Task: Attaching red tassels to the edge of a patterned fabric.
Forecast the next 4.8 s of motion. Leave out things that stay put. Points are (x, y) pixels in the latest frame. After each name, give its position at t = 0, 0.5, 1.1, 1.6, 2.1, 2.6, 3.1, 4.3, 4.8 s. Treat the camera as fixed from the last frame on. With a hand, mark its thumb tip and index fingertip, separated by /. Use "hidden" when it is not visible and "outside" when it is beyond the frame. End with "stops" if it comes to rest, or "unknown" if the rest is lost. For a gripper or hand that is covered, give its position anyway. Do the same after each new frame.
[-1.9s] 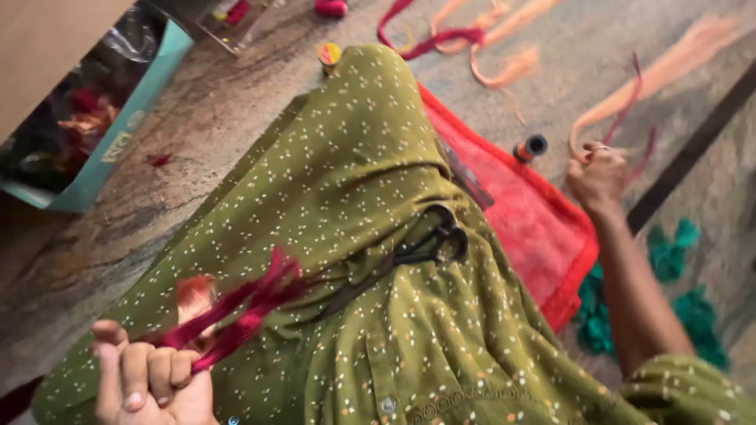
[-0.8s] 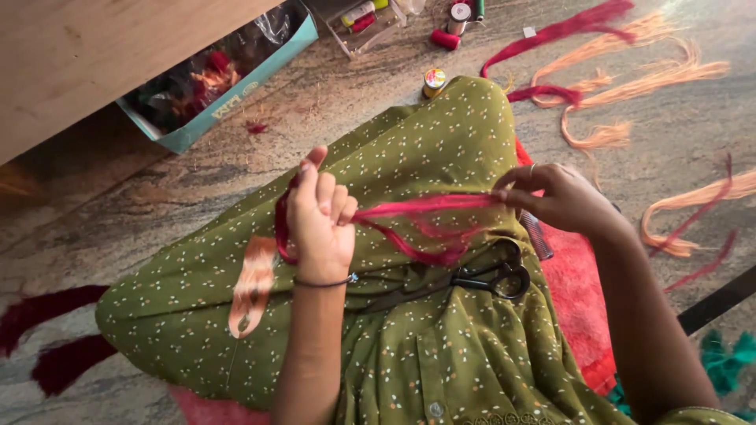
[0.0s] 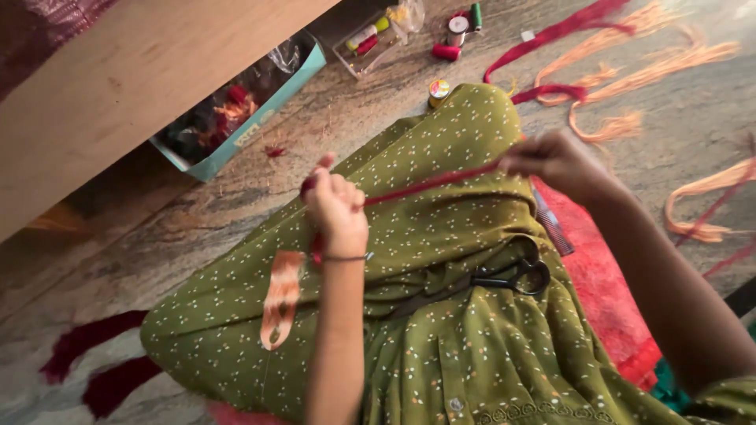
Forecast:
long crimson thread bundle: (372, 201) (389, 197) (390, 207) stops
brown comb: (552, 224) (549, 198) (476, 160) (507, 134) (557, 118) (499, 160) (504, 157) (515, 140) (507, 143)
left hand: (316, 168)/(329, 158) (370, 177)/(385, 171) (371, 183)/(384, 181) (371, 183)/(384, 182) (370, 184)/(383, 184) (373, 183)/(390, 176) stops
right hand: (507, 166)/(498, 161) (533, 209)/(551, 197) (502, 177)/(493, 158) (514, 154)/(509, 145) (564, 150)/(564, 123) (503, 177)/(508, 170) (504, 172)/(490, 157) (520, 151)/(518, 142) (516, 163)/(506, 142)

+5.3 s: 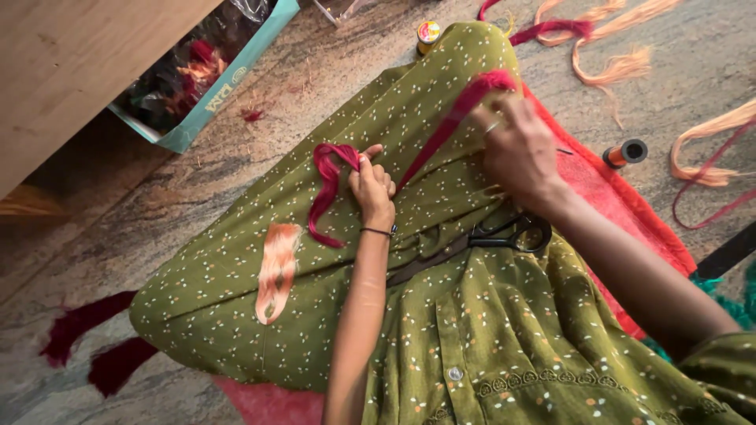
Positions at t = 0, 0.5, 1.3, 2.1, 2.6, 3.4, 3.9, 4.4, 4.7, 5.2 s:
brown comb: (484, 116) (487, 98) (493, 89) (489, 77) (498, 63) (485, 78) (512, 56) (504, 59) (501, 57) (496, 53)
right hand: (491, 135)/(474, 112) (491, 116)/(491, 102) (497, 102)/(485, 88) (497, 89)/(498, 78) (510, 73)/(502, 58) (489, 88)/(480, 75) (514, 61)/(512, 55) (518, 72)/(516, 67) (491, 97)/(484, 81) (502, 72)/(505, 61)

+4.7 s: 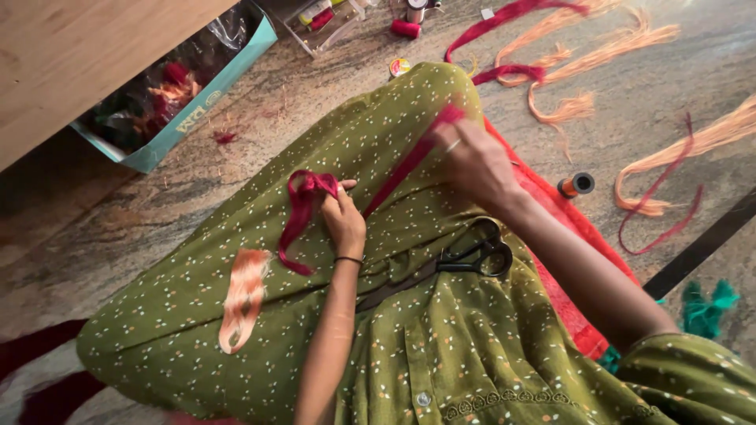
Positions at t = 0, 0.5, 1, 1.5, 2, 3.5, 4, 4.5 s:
long crimson thread bundle: (348, 208) (348, 208) (349, 209) (347, 209) (347, 210) (346, 209) (341, 212) (332, 226)
brown comb: (464, 102) (459, 99) (452, 98) (462, 102) (461, 121) (486, 107) (511, 192) (517, 190)
left hand: (338, 186)/(352, 185) (338, 189)/(353, 186) (339, 189)/(353, 187) (339, 188)/(353, 187) (340, 188)/(353, 186) (338, 188)/(353, 186) (333, 192)/(347, 187) (321, 198)/(331, 189)
right hand: (454, 137)/(448, 123) (465, 115)/(468, 106) (463, 108)/(462, 102) (458, 112)/(462, 114) (469, 117)/(475, 121) (491, 120)/(495, 119) (507, 170)/(505, 180) (486, 270)/(472, 257)

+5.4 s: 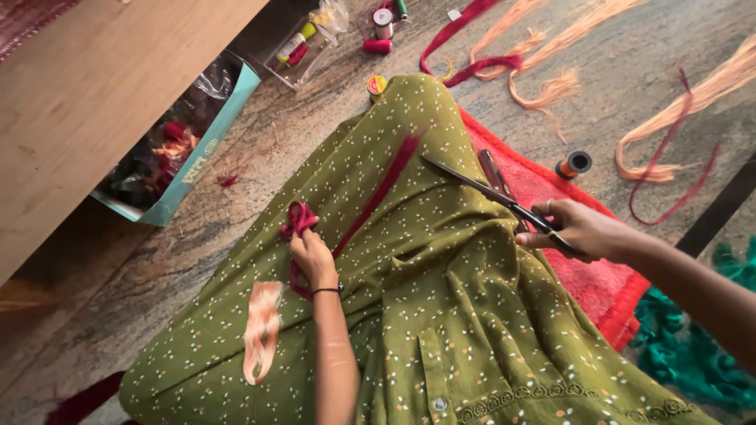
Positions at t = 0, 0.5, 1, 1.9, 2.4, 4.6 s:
long crimson thread bundle: (321, 250) (322, 251) (322, 250) (335, 246) (332, 246) (317, 329)
black-handled scissors: (508, 203) (504, 203) (498, 202) (473, 206) (410, 262) (410, 262)
left hand: (306, 226)/(318, 219) (308, 226)/(319, 219) (309, 226)/(319, 218) (305, 224)/(316, 219) (272, 219)/(286, 208) outside
right hand: (521, 245)/(527, 241) (511, 223)/(522, 232) (506, 225)/(519, 233) (489, 241)/(490, 236) (448, 261)/(433, 238) (387, 236)/(385, 234)

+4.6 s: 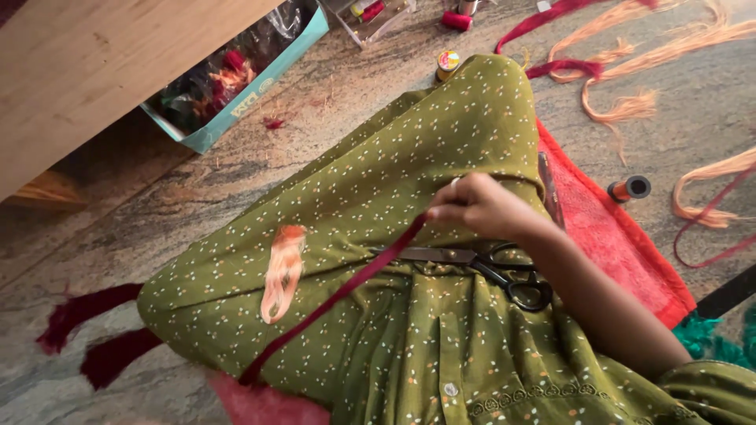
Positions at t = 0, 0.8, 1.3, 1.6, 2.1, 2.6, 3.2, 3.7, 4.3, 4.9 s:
long crimson thread bundle: (343, 289) (340, 283) (337, 285) (328, 294) (350, 267) (316, 303) (314, 309) (291, 330) (320, 301) (328, 273)
left hand: (116, 387)/(123, 375) (432, 216)/(420, 207) (407, 230)/(396, 219) (375, 223)/(374, 218) (334, 223)/(334, 220) (349, 221)/(348, 211) (357, 218)/(348, 200) (391, 243)/(383, 234) (364, 221)/(360, 214) (309, 198)/(307, 196)
right hand: (434, 217)/(431, 214) (425, 237)/(414, 236) (424, 237)/(416, 229) (435, 230)/(425, 225) (543, 171)/(539, 171) (446, 206)/(436, 190) (376, 250)/(366, 240) (394, 245)/(393, 241) (377, 217)/(375, 216) (376, 193)/(375, 192)

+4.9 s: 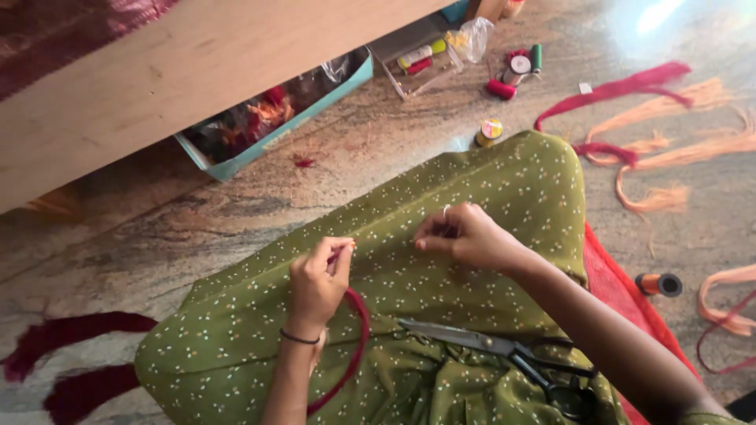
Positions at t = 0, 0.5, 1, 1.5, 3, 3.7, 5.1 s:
long crimson thread bundle: (363, 331) (363, 302) (352, 293) (347, 284) (348, 307) (311, 387) (318, 382)
thin metal needle: hidden hidden hidden hidden (415, 131) (379, 245) (389, 234)
left hand: (352, 245)/(350, 243) (329, 223)/(329, 222) (329, 219)/(327, 219) (328, 214)/(327, 212) (318, 220)/(317, 220) (360, 237)/(364, 236) (377, 245)/(381, 247)
right hand: (422, 249)/(419, 246) (422, 159)/(424, 156) (435, 70)/(433, 71) (424, 39)/(415, 44) (420, 148)/(421, 149) (393, 245)/(391, 240) (399, 239)/(397, 241)

